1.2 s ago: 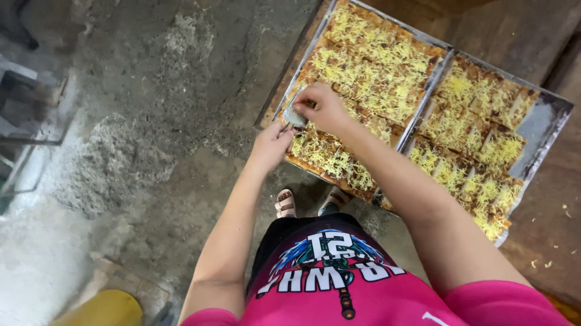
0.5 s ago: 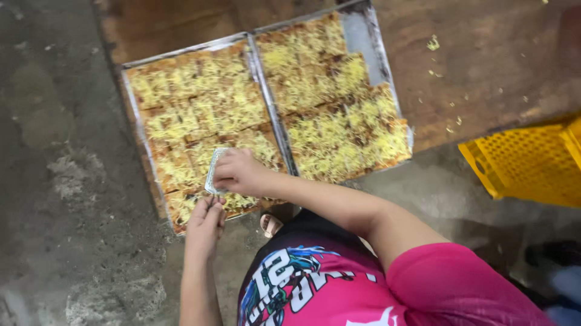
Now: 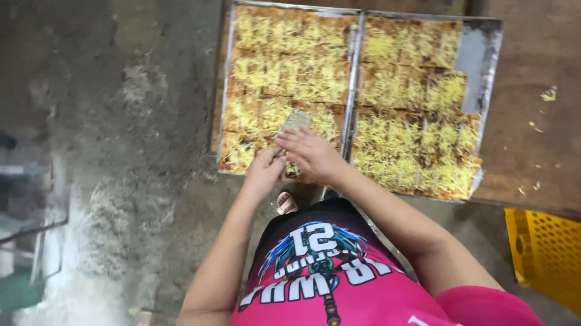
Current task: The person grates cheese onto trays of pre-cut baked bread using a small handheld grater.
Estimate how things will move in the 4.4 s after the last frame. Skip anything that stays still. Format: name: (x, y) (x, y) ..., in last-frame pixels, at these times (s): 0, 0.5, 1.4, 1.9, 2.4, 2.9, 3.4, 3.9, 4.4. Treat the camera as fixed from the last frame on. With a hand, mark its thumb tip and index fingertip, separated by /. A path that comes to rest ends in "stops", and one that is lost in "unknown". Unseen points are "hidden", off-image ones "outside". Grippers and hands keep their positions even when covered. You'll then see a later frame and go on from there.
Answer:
small metal cheese grater: (294, 125) (287, 143) (276, 125) (270, 119) (277, 104) (286, 108) (431, 150) (555, 194) outside
left hand: (285, 159)/(286, 161) (281, 160)/(284, 162) (277, 144)/(277, 144) (274, 148)/(275, 148) (272, 147)/(272, 146) (273, 141)/(271, 142) (377, 167)/(395, 149) (516, 202)/(513, 193) outside
right hand: (294, 149)/(284, 137) (299, 136)/(295, 134) (276, 123)/(278, 91) (280, 149)/(272, 109) (282, 162)/(284, 121) (467, 186)/(405, 135) outside/(506, 309) outside outside

